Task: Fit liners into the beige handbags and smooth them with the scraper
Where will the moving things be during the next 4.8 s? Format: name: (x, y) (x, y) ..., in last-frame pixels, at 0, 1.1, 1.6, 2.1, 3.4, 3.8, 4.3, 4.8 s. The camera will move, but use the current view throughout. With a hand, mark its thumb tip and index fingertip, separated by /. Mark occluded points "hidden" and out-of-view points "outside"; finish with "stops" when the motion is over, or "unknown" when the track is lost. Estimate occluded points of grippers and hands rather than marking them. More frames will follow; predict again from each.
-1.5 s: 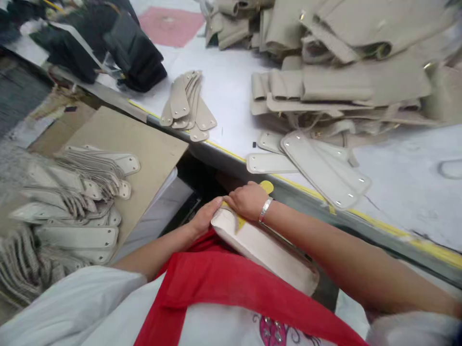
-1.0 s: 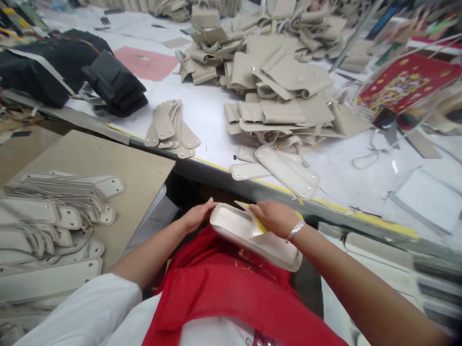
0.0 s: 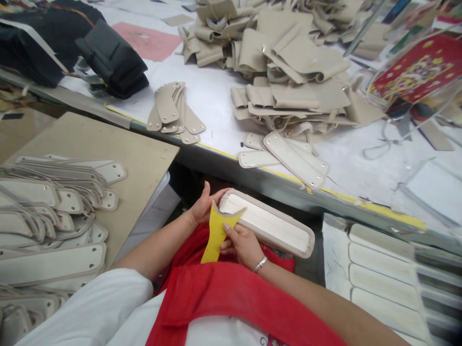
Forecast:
yellow plastic scraper: (217, 232) (209, 237) (242, 219) (375, 175) stops
beige handbag: (267, 224) (284, 226) (285, 233) (274, 226) (282, 226) (288, 221) stops
left hand: (208, 181)/(235, 190) (250, 204)/(245, 198) (235, 175)/(239, 179) (233, 203)/(233, 192) (225, 221)/(247, 197) (278, 182)/(284, 158) (274, 150)/(282, 144) (270, 150)/(267, 139)
right hand: (220, 225)/(220, 231) (227, 228)/(219, 231) (271, 215)/(264, 230) (368, 206)/(348, 207) (306, 263)/(299, 227) (315, 192)/(320, 175) (329, 178)/(318, 176) (319, 165)/(310, 169)

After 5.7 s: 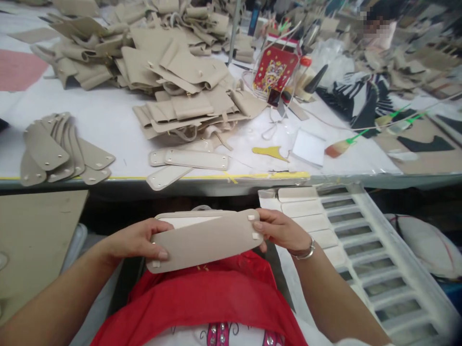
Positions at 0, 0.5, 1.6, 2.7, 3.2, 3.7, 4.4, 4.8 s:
beige handbag: (199, 220) (199, 220) (199, 220) (199, 220) (199, 220) (205, 222) (209, 221) (201, 225)
beige studded base panel: (205, 241) (196, 224) (199, 223) (186, 225) (192, 223) (202, 225) (206, 224) (200, 227)
left hand: (165, 257)/(175, 247) (167, 225)/(162, 223) (156, 224)/(154, 216) (151, 223)/(148, 216) (154, 223)/(155, 207) (234, 242)/(234, 212) (236, 238)/(233, 219) (236, 240)/(234, 218)
right hand: (252, 223)/(248, 226) (237, 221)/(244, 231) (234, 221)/(244, 233) (228, 222)/(241, 233) (233, 222)/(243, 233) (237, 224)/(245, 233) stops

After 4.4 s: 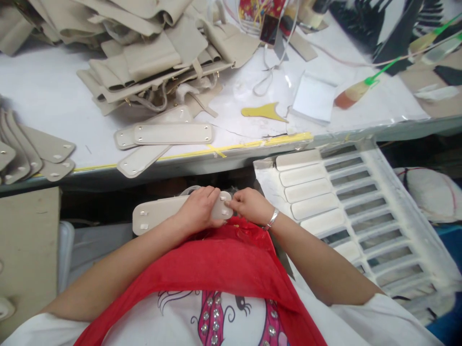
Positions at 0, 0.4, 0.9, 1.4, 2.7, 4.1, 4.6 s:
beige handbag: (183, 210) (182, 210) (187, 215) (194, 212) (194, 210) stops
beige studded base panel: (182, 213) (179, 214) (171, 213) (175, 215) (172, 212) (174, 210) (173, 208)
left hand: (225, 220)/(220, 200) (224, 222)/(221, 199) (123, 223)/(125, 229) (127, 220)/(128, 225) (128, 216)/(125, 226) (127, 213)/(130, 222) (133, 211)/(135, 218)
right hand: (224, 203)/(236, 213) (223, 204)/(238, 212) (161, 234)/(158, 197) (143, 234)/(140, 205) (140, 235)/(142, 208) (139, 234)/(140, 207) (139, 229)/(143, 207)

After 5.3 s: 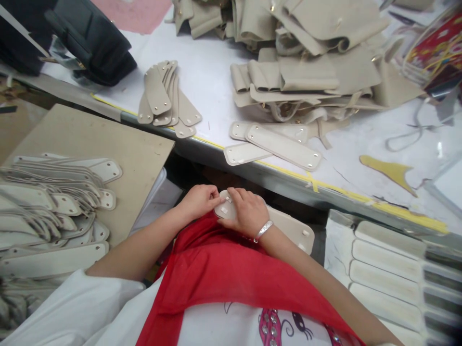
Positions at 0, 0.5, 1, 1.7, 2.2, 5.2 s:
beige handbag: (265, 224) (256, 227) (263, 226) (261, 230) (254, 225) hidden
left hand: (225, 199)/(215, 202) (242, 225)/(253, 192) (252, 237)/(260, 208) (260, 220)/(258, 207) (234, 210)/(234, 191) unknown
right hand: (218, 219)/(227, 190) (269, 252)/(278, 211) (269, 247)/(278, 215) (272, 223)/(278, 215) (269, 235)/(283, 216) unknown

